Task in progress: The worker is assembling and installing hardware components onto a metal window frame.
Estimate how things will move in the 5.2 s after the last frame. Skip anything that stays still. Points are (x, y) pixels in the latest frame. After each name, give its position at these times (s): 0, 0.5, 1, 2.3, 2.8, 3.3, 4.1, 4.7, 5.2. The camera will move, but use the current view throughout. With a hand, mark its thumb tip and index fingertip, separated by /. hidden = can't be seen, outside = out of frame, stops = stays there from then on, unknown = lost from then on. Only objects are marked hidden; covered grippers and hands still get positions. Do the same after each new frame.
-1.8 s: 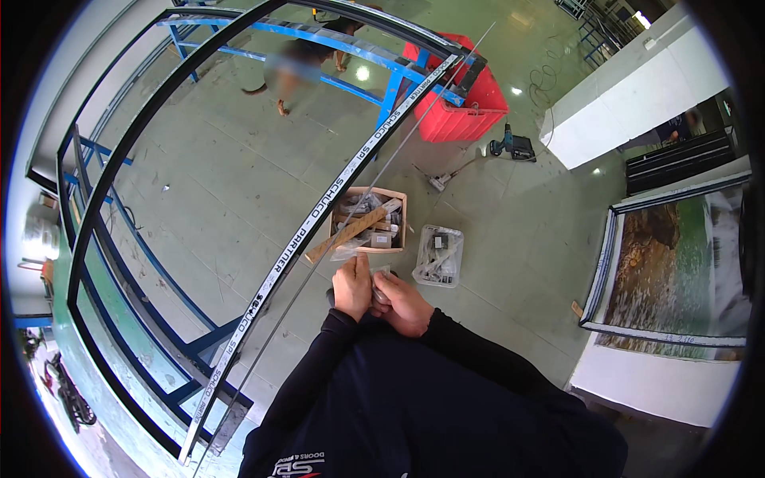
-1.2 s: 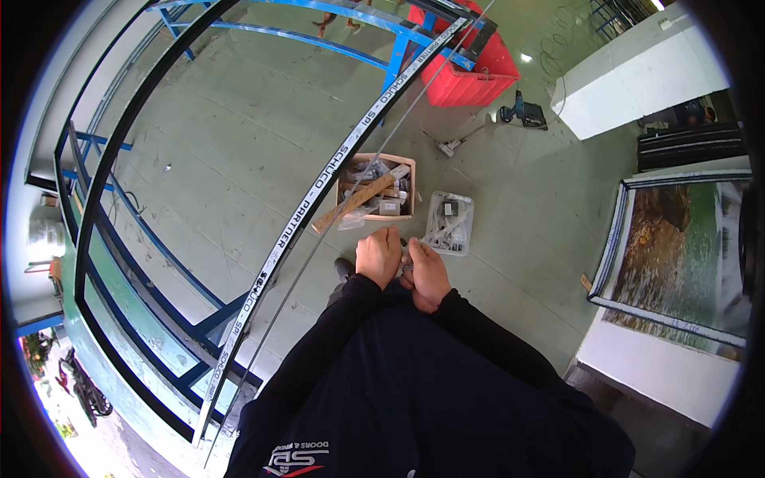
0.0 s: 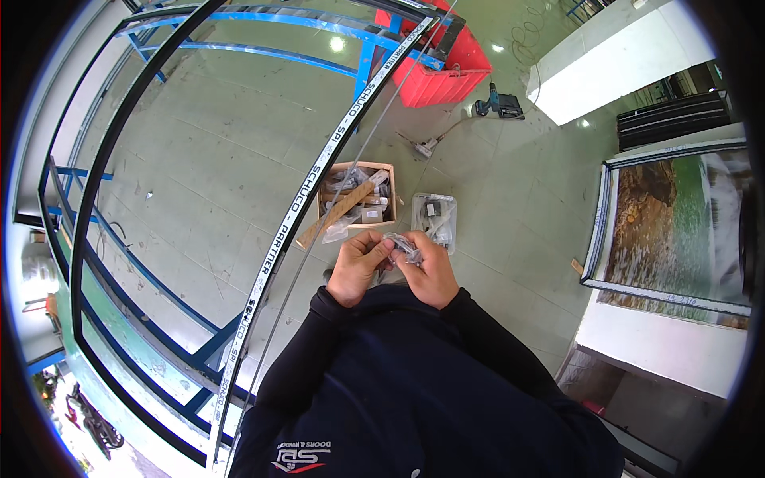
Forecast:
small clear plastic bag: (403, 249) (398, 249) (385, 265) (464, 210) hidden hidden hidden hidden hidden
small black hardware piece: hidden hidden (369, 252) hidden hidden hidden (342, 231) (290, 263) (254, 287)
left hand: (389, 242)/(392, 245) (378, 252)/(380, 245) (366, 257)/(365, 234) (382, 204)/(377, 227) (373, 290)/(368, 289) (441, 208)/(443, 210) (342, 276)/(347, 263) (283, 317)/(289, 308) (291, 327)/(291, 324)
right hand: (394, 255)/(399, 243) (387, 257)/(387, 250) (370, 266)/(376, 254) (469, 195)/(464, 199) (446, 100)/(446, 105) (452, 103)/(453, 98) (342, 242)/(335, 236) (251, 276)/(248, 272) (255, 284)/(252, 286)

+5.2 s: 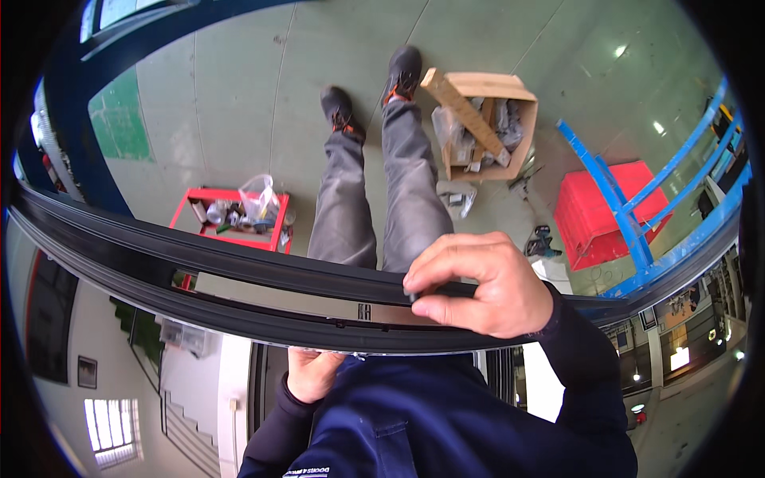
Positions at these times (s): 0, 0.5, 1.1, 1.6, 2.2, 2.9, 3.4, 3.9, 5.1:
long flat metal plate: (305, 302) (305, 302) (305, 302) (305, 302) (305, 302) (280, 290) (290, 290) (309, 372) (331, 360)
small black hardware piece: (414, 296) (405, 310) (394, 325) (401, 327) (373, 318) (359, 299) (349, 285) (409, 310) (386, 324)
right hand: (423, 306)/(415, 286) (415, 335)/(398, 319) (411, 333)/(394, 314) (417, 332)/(395, 314) (389, 315)/(370, 301) (374, 313)/(339, 301) (362, 295)/(336, 277) (401, 328)/(401, 301) (402, 326)/(389, 315)

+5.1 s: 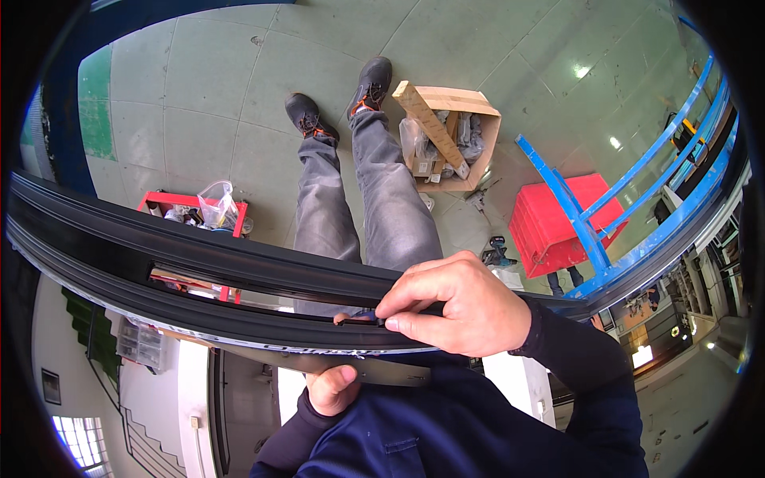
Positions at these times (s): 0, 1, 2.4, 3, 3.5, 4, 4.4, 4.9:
long flat metal plate: (325, 363) (340, 361) (316, 364) (313, 362) (312, 361) (310, 363) (306, 363) (304, 359)
left hand: (344, 371)/(353, 320) (353, 371)/(364, 316) (360, 374)/(354, 333) (360, 377)/(353, 333) (359, 377)/(351, 332) (364, 373)/(368, 333) stops
right hand: (399, 322)/(385, 312) (395, 325)/(387, 318) (395, 329)/(379, 317) (391, 368)/(390, 322) (394, 366)/(389, 321) (392, 319)/(372, 321) (396, 313)/(384, 304) (406, 331)/(385, 318)

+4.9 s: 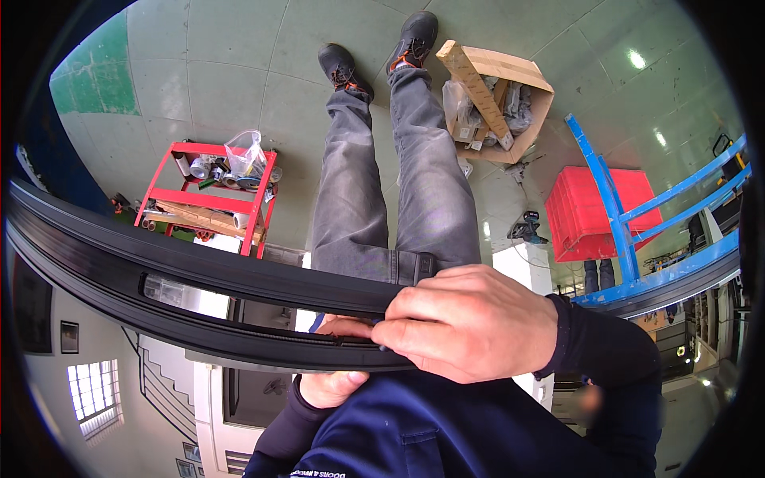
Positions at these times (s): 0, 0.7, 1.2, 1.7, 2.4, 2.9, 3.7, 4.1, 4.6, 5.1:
long flat metal plate: (299, 369) (282, 300) (192, 256) (340, 256) (464, 110) (451, 118) (425, 159) (456, 153) (459, 152) (462, 150)
left hand: (363, 376)/(372, 330) (299, 352)/(311, 324) (255, 393)/(274, 364) (357, 385)/(356, 328) (448, 146)/(449, 131) (448, 138)/(459, 122) outside (538, 2)/(548, 0) (553, 382)/(555, 371) (511, 342)/(532, 330)
right hand: (411, 348)/(389, 336) (404, 432)/(388, 440) (277, 394)/(297, 386) (355, 354)/(375, 348) (472, 236)/(474, 246) (469, 146)/(459, 148) (452, 153)/(442, 157) (495, 151)/(486, 149) (528, 155)/(518, 149) (637, 237)/(631, 242)

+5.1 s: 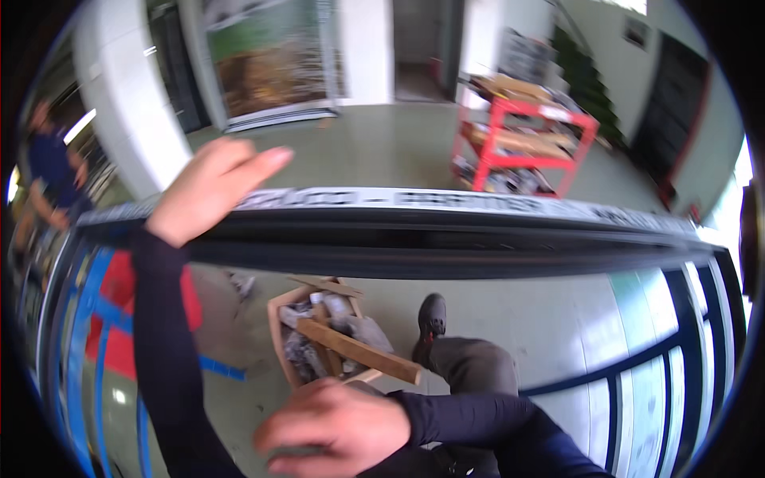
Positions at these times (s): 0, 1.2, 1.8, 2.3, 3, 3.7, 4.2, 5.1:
small black hardware piece: hidden (534, 368) (615, 272) (606, 259) (606, 246) stops
left hand: (286, 157)/(247, 184) (246, 137)/(216, 165) (273, 141)/(234, 164) (318, 143)/(286, 154) (596, 248)/(601, 214) (595, 248)/(605, 208) (594, 240)/(604, 205) (592, 238)/(604, 206)
right hand: (293, 448)/(288, 436) (535, 377)/(529, 366) (611, 282)/(625, 274) (606, 267)/(617, 262) (605, 256)/(617, 252) (606, 259)/(617, 254) (606, 255)/(614, 259) (613, 249)/(635, 231)

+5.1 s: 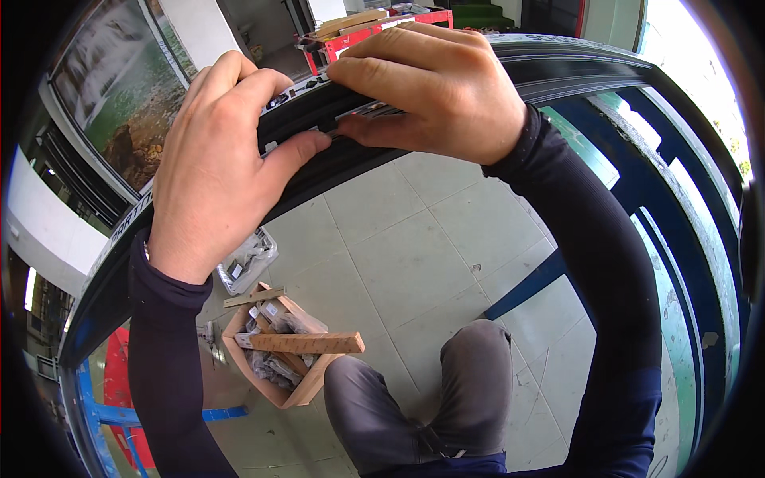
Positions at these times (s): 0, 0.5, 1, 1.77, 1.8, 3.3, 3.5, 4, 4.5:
small black hardware piece: (327, 124) (326, 123) (319, 128) (271, 129) (272, 128) (334, 132) (333, 133) (327, 129) (334, 125)
left hand: (296, 133)/(278, 88) (298, 131)/(278, 82) (297, 133)/(278, 84) (277, 135)/(250, 109) (280, 134)/(252, 109) (310, 146)/(284, 92) (310, 147)/(282, 93) (300, 140)/(286, 82) (371, 220)/(337, 158)
right hand: (354, 119)/(344, 75) (358, 117)/(349, 79) (370, 172)/(387, 130) (317, 186)/(305, 123) (322, 189)/(299, 123) (374, 135)/(361, 60) (363, 130)/(344, 69) (352, 125)/(341, 66) (361, 122)/(342, 62)

